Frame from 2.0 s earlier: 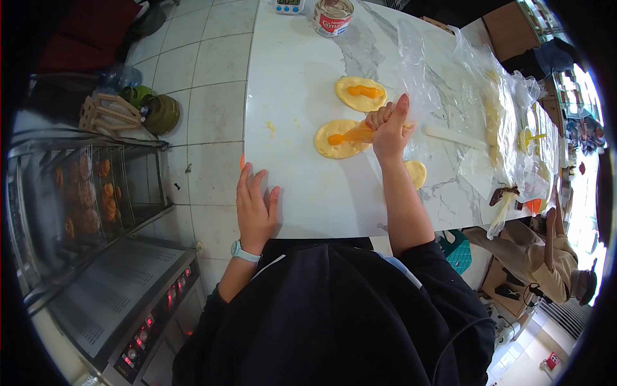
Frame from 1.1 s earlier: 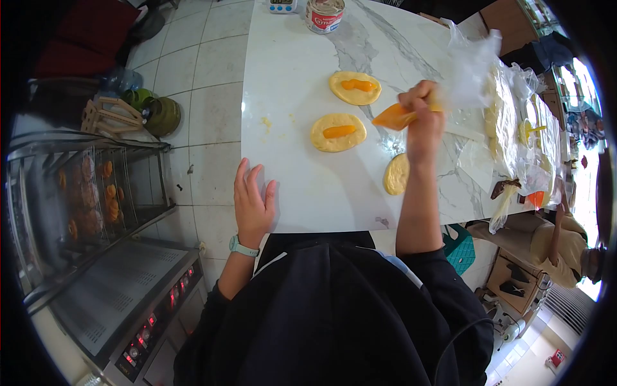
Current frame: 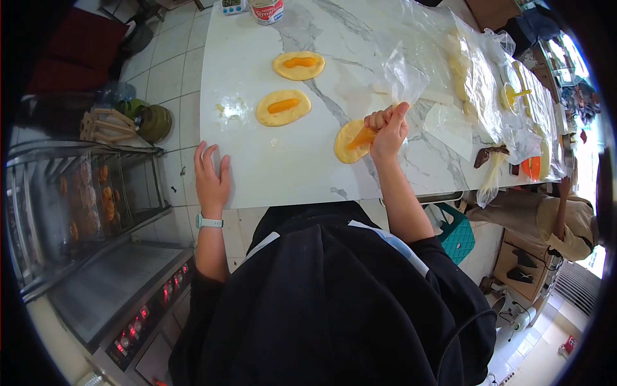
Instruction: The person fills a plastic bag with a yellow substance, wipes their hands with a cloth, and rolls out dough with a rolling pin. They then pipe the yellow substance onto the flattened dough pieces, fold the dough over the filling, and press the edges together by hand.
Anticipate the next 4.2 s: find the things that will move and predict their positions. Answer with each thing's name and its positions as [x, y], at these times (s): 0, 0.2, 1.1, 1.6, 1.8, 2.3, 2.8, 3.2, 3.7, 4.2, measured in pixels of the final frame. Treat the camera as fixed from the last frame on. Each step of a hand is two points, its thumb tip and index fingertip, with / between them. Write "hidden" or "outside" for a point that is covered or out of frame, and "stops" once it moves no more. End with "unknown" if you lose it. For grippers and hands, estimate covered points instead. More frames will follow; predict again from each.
piping bag with yellow filling: [368, 134] [372, 134] [383, 125] [374, 138] [435, 103] [360, 42] [291, 87] [297, 91] [293, 93] [305, 75]
right hand: [409, 102]/[389, 120] [412, 102]/[393, 122] [423, 92]/[404, 110] [387, 124]/[384, 117] [471, 103]/[461, 104] [415, 22]/[401, 38] [341, 46]/[333, 71] [342, 54]/[335, 76] [340, 55]/[334, 78] [339, 64]/[335, 65]

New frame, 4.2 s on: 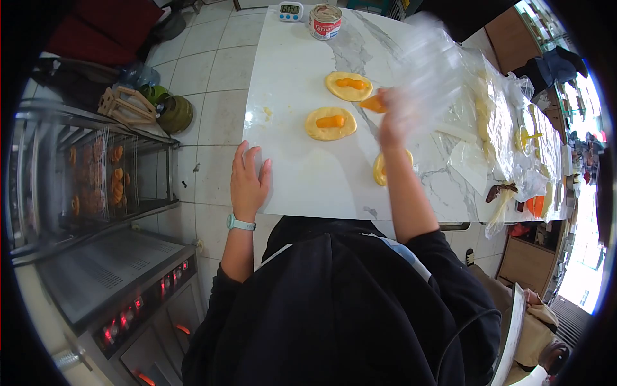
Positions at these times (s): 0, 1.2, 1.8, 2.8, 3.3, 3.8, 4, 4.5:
piping bag with yellow filling: [380, 102] [483, 176] [483, 176] [483, 176] [483, 176] [463, 155] [462, 129] [461, 156]
flattened oval dough piece: [385, 168] [400, 167] [394, 175] [398, 180] [402, 178] [391, 177] stops
left hand: [269, 160]/[257, 146] [390, 176]/[387, 150] [384, 176]/[388, 157] [400, 179]/[399, 172] [399, 182]/[402, 172] [391, 165]/[389, 151] [369, 100]/[368, 93] [423, 146]/[401, 118]
right hand: [394, 95]/[389, 95] [407, 172]/[394, 146] [399, 179]/[397, 158] [408, 178]/[407, 172] [425, 162]/[427, 156] [463, 81]/[463, 78] [411, 89]/[406, 82] [472, 100]/[478, 95]

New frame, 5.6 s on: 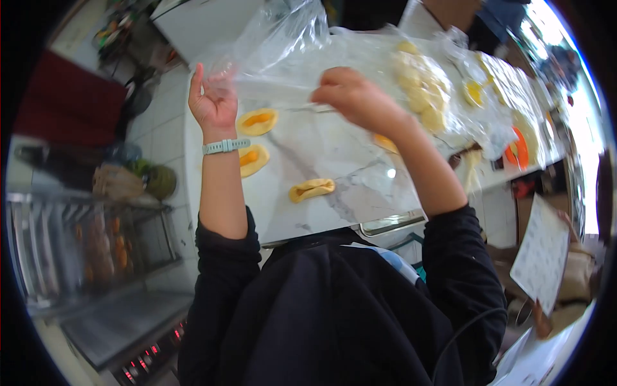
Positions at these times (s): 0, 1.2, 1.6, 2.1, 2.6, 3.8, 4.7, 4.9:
flattened oval dough piece: [312, 189] [311, 188] [306, 189] [311, 188] [319, 187] [325, 186] stops
clear plastic sheet: [275, 63] [261, 142] stops
left hand: [200, 68]/[212, 62] [297, 201]/[293, 180] [301, 192]/[302, 181] [305, 189]/[304, 183] [316, 187]/[315, 181] [322, 188]/[321, 182] [321, 185]/[320, 179] [318, 185]/[316, 179]
right hand: [328, 101]/[318, 98] [334, 195]/[326, 176] [319, 190]/[313, 177] [322, 184]/[318, 179] [331, 182]/[328, 178] [339, 186]/[333, 181] [335, 183]/[331, 162] [336, 183]/[334, 159]

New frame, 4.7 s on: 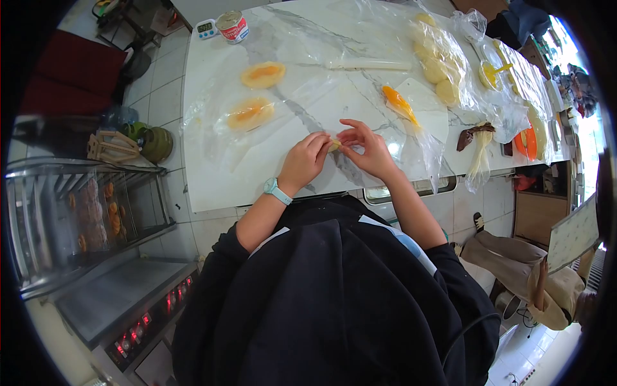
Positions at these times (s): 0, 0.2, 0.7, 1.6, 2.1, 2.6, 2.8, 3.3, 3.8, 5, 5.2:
flattened oval dough piece: [333, 145] [334, 143] [332, 145] [332, 144] [332, 147] [329, 148] [323, 147] [310, 148] [300, 150] [309, 151] [310, 151]
left hand: [330, 143]/[329, 137] [326, 143]/[325, 136] [330, 145]/[329, 140] [337, 146]/[334, 139] [339, 150]/[336, 132] [335, 153]/[331, 135] [321, 153]/[317, 140] [307, 153]/[305, 143] [294, 153]/[295, 148] [295, 145]/[293, 144] [294, 151]/[295, 149]
right hand: [345, 143]/[342, 120] [345, 143]/[345, 117] [343, 144]/[340, 120] [344, 141]/[344, 121] [348, 140]/[347, 118] [340, 139]/[335, 117] [338, 139]/[333, 129] [322, 148]/[319, 142] [311, 150]/[306, 145] [308, 139]/[314, 135] [307, 141]/[311, 138]

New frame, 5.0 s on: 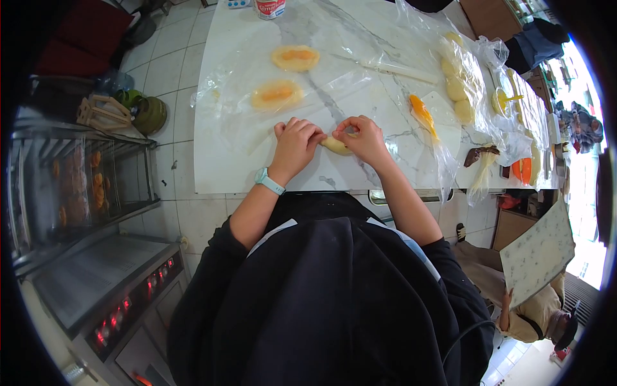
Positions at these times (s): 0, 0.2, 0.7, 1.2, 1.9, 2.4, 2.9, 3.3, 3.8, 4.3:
left hand: [322, 136]/[320, 135] [320, 142]/[321, 141] [320, 143]/[322, 140] [324, 147]/[327, 142] [322, 142]/[324, 140] [329, 137]/[328, 133] [332, 152]/[334, 140] [330, 152]/[331, 141] [339, 151]/[340, 135] [344, 150]/[345, 132]
right hand: [336, 133]/[341, 129] [335, 134]/[338, 132] [336, 146]/[337, 142] [336, 147]/[336, 142] [341, 142]/[338, 141] [343, 139]/[345, 141] [345, 139]/[348, 131] [346, 140]/[348, 134] stops

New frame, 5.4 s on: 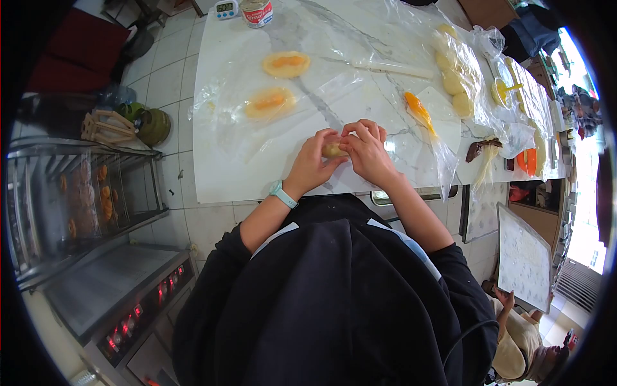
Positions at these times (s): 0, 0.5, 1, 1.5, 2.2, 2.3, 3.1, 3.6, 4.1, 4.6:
flattened oval dough piece: [335, 150] [344, 148] [334, 149] [341, 151] [341, 149] [340, 150] [347, 150] [350, 151] [349, 153] [353, 150]
left hand: [343, 155]/[335, 130] [341, 155]/[342, 141] [342, 155]/[329, 127] [342, 160]/[340, 137] [349, 156]/[347, 136] [350, 158]/[347, 137] [352, 157]/[349, 138] [356, 157]/[352, 141] [355, 158]/[352, 143] [362, 156]/[358, 143]
right hand: [346, 145]/[344, 143] [351, 138]/[353, 133] [344, 142]/[343, 138] [345, 133]/[349, 128] [356, 146]/[354, 143] [353, 147]/[352, 144] [357, 143]/[357, 140] [363, 147]/[363, 142] [362, 140]/[365, 132] [367, 149]/[366, 143]

